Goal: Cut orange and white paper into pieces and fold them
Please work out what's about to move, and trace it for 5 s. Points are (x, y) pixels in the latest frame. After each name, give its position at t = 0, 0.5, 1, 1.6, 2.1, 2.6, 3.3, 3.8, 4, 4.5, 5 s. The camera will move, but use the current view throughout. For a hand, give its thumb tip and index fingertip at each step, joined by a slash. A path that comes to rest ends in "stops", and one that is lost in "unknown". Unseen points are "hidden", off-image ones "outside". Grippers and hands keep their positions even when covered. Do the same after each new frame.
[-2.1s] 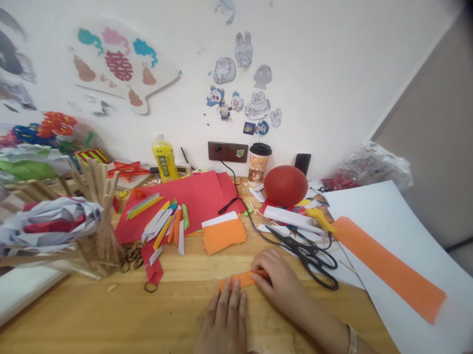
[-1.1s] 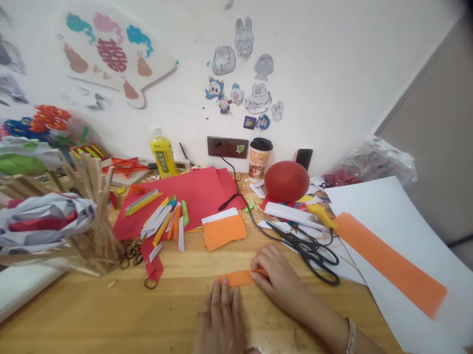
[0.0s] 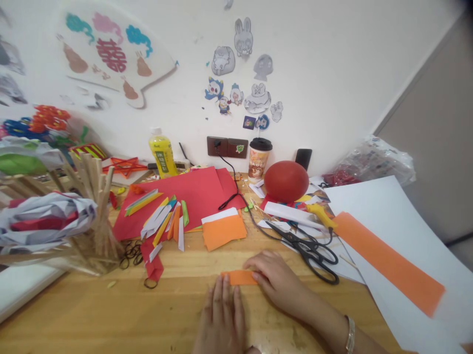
small folded orange paper: (239, 277) (239, 279) (245, 275) (244, 277) (244, 277) (246, 271) (242, 280) (245, 266) stops
left hand: (263, 344)/(238, 289) (261, 343)/(239, 288) (269, 342)/(244, 287) (245, 322)/(230, 281) (226, 327)/(228, 282) (224, 277)/(235, 263) (232, 279)/(234, 283) (246, 291)/(247, 296) (247, 287)/(247, 294) (251, 288)/(245, 293) (242, 283)/(243, 289)
right hand: (254, 272)/(244, 272) (252, 274)/(237, 273) (251, 274)/(247, 262) (265, 279)/(257, 258) (255, 281)/(255, 254) (253, 279)/(249, 263) (260, 285)/(245, 299) (254, 284)/(251, 290) (255, 287)/(250, 294) (250, 295)/(250, 290) (250, 288)/(253, 286)

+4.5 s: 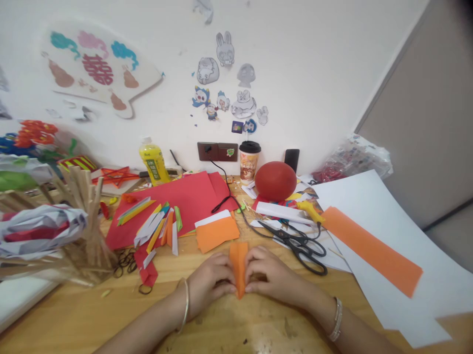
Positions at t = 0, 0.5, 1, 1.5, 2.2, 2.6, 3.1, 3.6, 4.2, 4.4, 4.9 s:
left hand: (244, 286)/(239, 291) (236, 282)/(237, 288) (237, 278)/(236, 286) (238, 279)/(234, 283) (237, 281)/(234, 282) (237, 281)/(233, 282) (222, 263)/(234, 246) (232, 289)/(243, 286) (236, 290)/(242, 288) stops
right hand: (243, 293)/(244, 287) (244, 286)/(247, 284) (246, 281)/(247, 282) (240, 292)/(247, 281) (242, 293)/(246, 276) (242, 287)/(245, 273) (254, 293)/(249, 273) (269, 256)/(259, 252) (247, 279)/(244, 284) (248, 280)/(244, 284) (247, 285)/(245, 288)

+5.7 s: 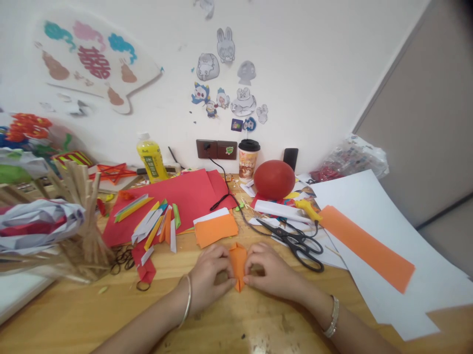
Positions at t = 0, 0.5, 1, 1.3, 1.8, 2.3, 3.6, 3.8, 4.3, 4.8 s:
small folded orange paper: (238, 266) (239, 264) (238, 262) (238, 261) (239, 261) (239, 263) (241, 259) stops
left hand: (234, 278)/(232, 281) (236, 275)/(233, 280) (238, 275)/(232, 279) (238, 275)/(232, 279) (237, 276)/(232, 279) (239, 276)/(231, 274) (229, 263)/(231, 270) (228, 261)/(228, 269) (225, 259)/(229, 259) (228, 267)/(232, 263)
right hand: (244, 281)/(247, 278) (245, 276)/(247, 278) (239, 289)/(247, 276) (240, 286)/(247, 275) (243, 282)/(247, 272) (241, 286)/(245, 269) (255, 265)/(256, 270) (255, 263)/(255, 265) (255, 259)/(256, 263) (255, 260)/(256, 257)

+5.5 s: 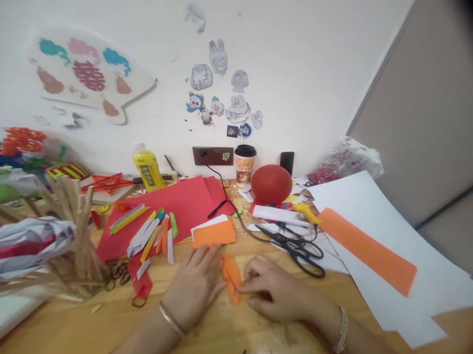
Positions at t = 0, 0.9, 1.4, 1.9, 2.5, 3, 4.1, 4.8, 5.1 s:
small folded orange paper: (231, 278) (234, 274) (233, 273) (233, 273) (237, 272) (236, 286) (235, 272) (236, 266) (234, 266)
left hand: (222, 280)/(224, 264) (223, 276)/(225, 279) (223, 275)/(222, 279) (222, 274)/(222, 277) (223, 275)/(220, 276) (222, 270)/(217, 276) (212, 278)/(217, 281) (220, 272)/(229, 262) (217, 270)/(226, 260)
right hand: (254, 300)/(237, 294) (240, 295)/(246, 288) (242, 282)/(246, 284) (242, 280)/(247, 283) (255, 279)/(250, 275) (250, 300)/(240, 297) (252, 271)/(250, 273) (249, 269)/(248, 274) (246, 268)/(247, 269)

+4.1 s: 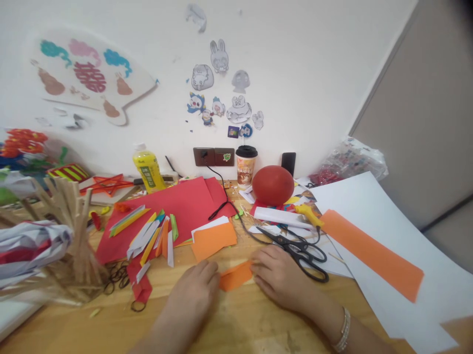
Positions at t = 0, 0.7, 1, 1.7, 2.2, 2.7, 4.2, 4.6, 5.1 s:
small folded orange paper: (236, 275) (238, 270) (235, 270) (236, 266) stops
left hand: (213, 281)/(218, 285) (220, 276)/(230, 265) (218, 274)/(226, 263) (224, 273)/(225, 272) (224, 269)/(223, 278) (224, 265)/(222, 275) (219, 281)/(234, 274) (227, 279)/(240, 272) (230, 266)/(228, 275)
right hand: (254, 275)/(251, 277) (251, 273)/(249, 278) (247, 272)/(248, 273) (251, 265)/(248, 268) (250, 268)/(251, 272) (249, 266)/(253, 270) (258, 265)/(253, 262) (248, 272)/(246, 274) (251, 264)/(250, 270)

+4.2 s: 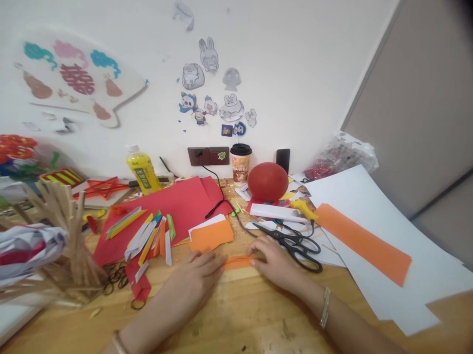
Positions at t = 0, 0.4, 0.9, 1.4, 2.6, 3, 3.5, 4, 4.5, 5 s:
small folded orange paper: (237, 262) (236, 263) (235, 262) (234, 263) (233, 275) (235, 282) (235, 278) (235, 282) (236, 279) (232, 282)
left hand: (216, 277)/(231, 269) (224, 274)/(237, 267) (227, 262)/(226, 271) (226, 260)/(221, 262) (232, 270)/(232, 274) (234, 272)/(235, 285) (227, 274)/(222, 294) (232, 277)/(228, 304) (233, 276)/(225, 300) (230, 284)/(232, 291)
right hand: (255, 260)/(249, 257) (245, 267)/(243, 269) (247, 259)/(247, 265) (249, 257)/(254, 259) (238, 273)/(240, 277) (235, 276)/(242, 279) (245, 270)/(232, 274) (240, 278)/(232, 282) (250, 271)/(234, 277) (247, 281)/(233, 287)

